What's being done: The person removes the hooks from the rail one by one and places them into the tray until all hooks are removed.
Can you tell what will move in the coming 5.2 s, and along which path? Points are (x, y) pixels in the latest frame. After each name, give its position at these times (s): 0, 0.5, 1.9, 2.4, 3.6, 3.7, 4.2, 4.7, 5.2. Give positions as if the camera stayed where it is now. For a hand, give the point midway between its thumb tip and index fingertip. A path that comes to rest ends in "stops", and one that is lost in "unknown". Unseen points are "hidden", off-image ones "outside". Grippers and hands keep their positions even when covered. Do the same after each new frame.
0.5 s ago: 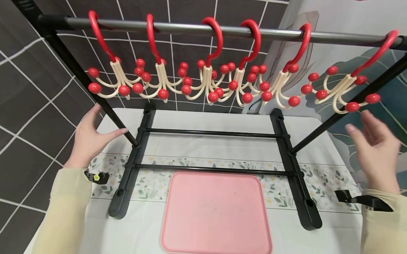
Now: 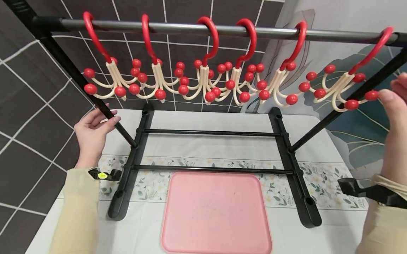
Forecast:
red and cream multi-prong hook: (345, 81) (345, 81) (359, 74) (334, 104) (241, 161) (236, 164) (208, 178) (192, 192) (189, 194)
right hand: (398, 85) (383, 49) outside (377, 76) (255, 151) (248, 155) (217, 172) (198, 187) (195, 191)

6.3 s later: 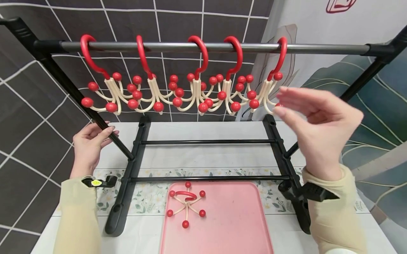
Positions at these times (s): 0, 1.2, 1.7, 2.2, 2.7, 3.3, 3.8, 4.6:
red and cream multi-prong hook: (267, 87) (270, 87) (284, 80) (301, 87) (285, 118) (236, 161) (222, 185) (212, 199)
right hand: (286, 99) (297, 53) (321, 45) (343, 54) (315, 101) (249, 150) (234, 179) (225, 199)

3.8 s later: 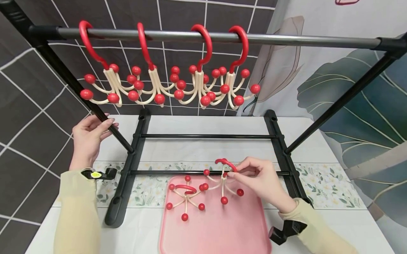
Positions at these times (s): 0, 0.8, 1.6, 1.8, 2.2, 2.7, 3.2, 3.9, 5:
red and cream multi-prong hook: (223, 181) (213, 194) stops
red and cream multi-prong hook: (230, 80) (230, 80) (230, 80) (230, 80) (230, 80) (230, 80) (230, 80) (232, 79) (270, 75)
right hand: (235, 175) (225, 194) (233, 176) (246, 157) (270, 111) (266, 60) (244, 55) (250, 50) (309, 49)

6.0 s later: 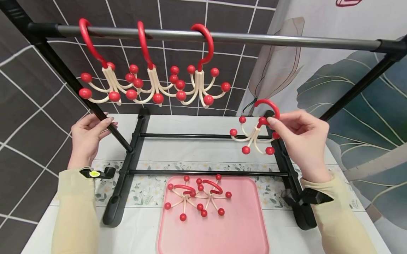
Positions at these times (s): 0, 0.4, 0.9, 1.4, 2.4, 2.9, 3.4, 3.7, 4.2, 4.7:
red and cream multi-prong hook: (256, 133) (247, 153) (242, 183) (243, 196) stops
right hand: (278, 118) (264, 143) (256, 174) (258, 190) (255, 189) (260, 165) (269, 110) (254, 83) (228, 56) (209, 55)

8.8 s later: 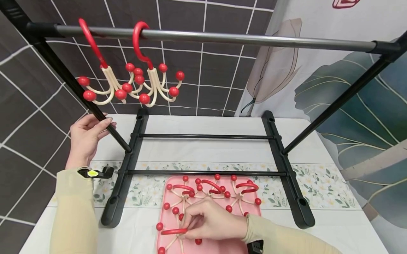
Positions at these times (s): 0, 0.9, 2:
right hand: (186, 237) (191, 163) (140, 53)

